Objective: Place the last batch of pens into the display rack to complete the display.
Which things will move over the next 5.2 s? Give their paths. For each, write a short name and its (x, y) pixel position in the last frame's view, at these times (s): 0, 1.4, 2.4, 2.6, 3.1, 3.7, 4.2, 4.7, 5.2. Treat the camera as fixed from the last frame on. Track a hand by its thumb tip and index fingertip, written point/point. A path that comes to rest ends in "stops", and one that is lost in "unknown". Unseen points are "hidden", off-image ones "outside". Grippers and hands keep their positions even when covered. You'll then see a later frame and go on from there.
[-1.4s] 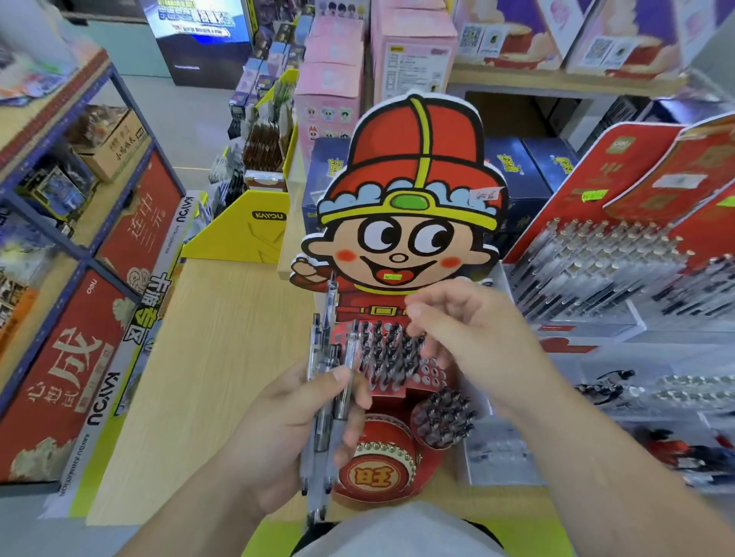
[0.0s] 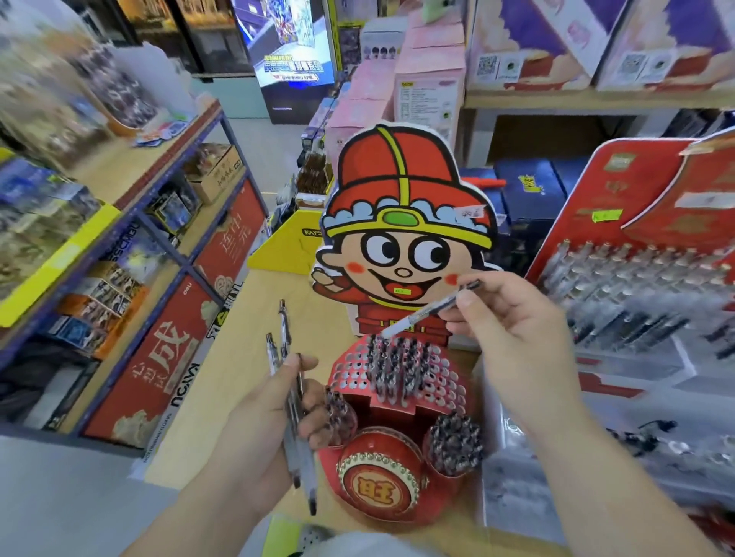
bunch of black gel pens: (294, 411) (294, 381) (319, 389) (334, 409) (297, 413) (296, 390) (308, 382) (308, 385) (311, 379)
black gel pen: (430, 309) (384, 330) hidden hidden hidden hidden hidden hidden hidden
black gel pen: hidden hidden (342, 325) (372, 347) (439, 300) (398, 324) (395, 326) (400, 322) (396, 326)
left hand: (299, 355)/(321, 357) (312, 350)/(328, 345) (355, 378)/(364, 367) (368, 409)/(372, 406) (332, 371)/(340, 375) (322, 347)/(334, 350) (336, 343)/(345, 345) (334, 348)/(344, 348) (336, 341)/(348, 344)
right hand: (465, 296)/(455, 281) (382, 326)/(377, 317) (350, 328)/(346, 327) (386, 328)/(376, 324) (469, 286)/(458, 278) (404, 315)/(398, 308) (393, 321)/(388, 313) (405, 315)/(403, 315) (390, 323)/(388, 324)

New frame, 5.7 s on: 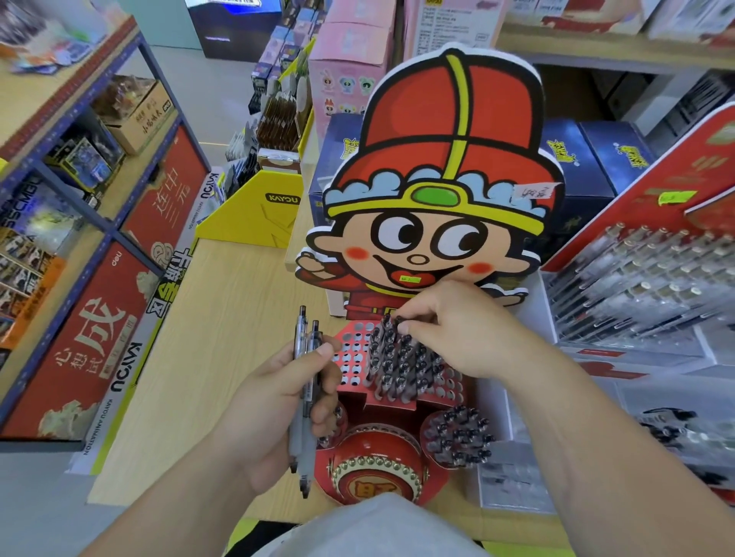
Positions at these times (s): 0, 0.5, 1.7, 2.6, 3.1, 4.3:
bunch of black gel pens: (304, 400) (341, 429) (320, 431) (319, 411) (317, 424) (403, 453)
black gel pen: hidden hidden (444, 324) (421, 328) (414, 329) hidden
left hand: (335, 352)/(344, 349) (375, 378)/(373, 376) (351, 373)/(355, 372) (345, 355)/(351, 363) (345, 367)/(352, 375) (431, 412)/(433, 427)
right hand: (396, 320)/(386, 316) (426, 343)/(413, 337) (450, 301)/(462, 300) (420, 315)/(417, 307) (406, 325)/(414, 327) (456, 396)/(460, 402)

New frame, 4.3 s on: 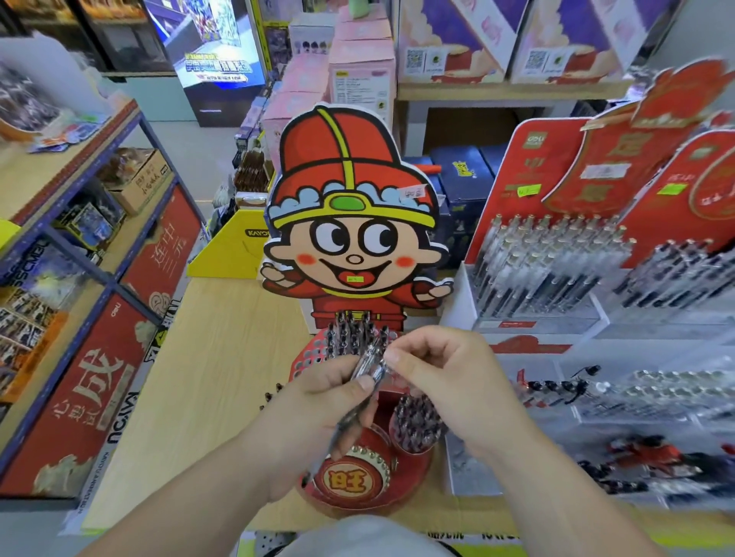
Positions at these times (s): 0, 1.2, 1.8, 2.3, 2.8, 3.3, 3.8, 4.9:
bunch of black gel pens: (348, 413) (299, 327) (306, 323) (304, 327) (296, 328) (340, 326) (347, 311) (309, 310)
black gel pen: (370, 373) (389, 312) (381, 318) (379, 318) (378, 324) hidden hidden hidden
left hand: (368, 376)/(375, 393) (305, 328)/(324, 326) (311, 330)/(329, 328) (309, 333)/(328, 329) (290, 318)/(322, 325) (339, 329)/(355, 336) (347, 322)/(361, 315) (312, 319)/(313, 320)
right hand: (383, 358)/(385, 360) (389, 302)/(397, 301) (379, 316)/(381, 316) (376, 319)/(373, 308) (379, 316)/(367, 307) (355, 311)/(351, 299) (352, 307)/(352, 300) (359, 326)/(353, 310)

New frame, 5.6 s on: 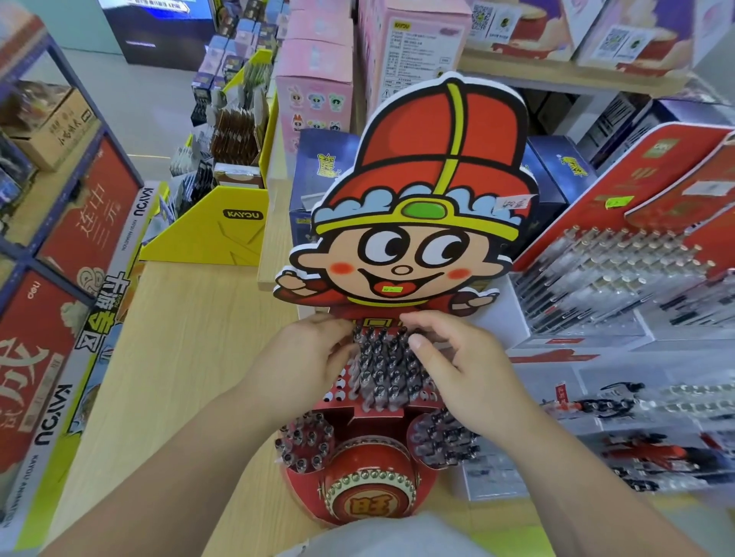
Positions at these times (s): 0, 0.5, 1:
left hand: (354, 344)/(349, 343) (352, 347)/(344, 347) (380, 327)/(385, 330)
right hand: (414, 337)/(399, 315) (424, 326)/(406, 322) (407, 328)/(404, 330)

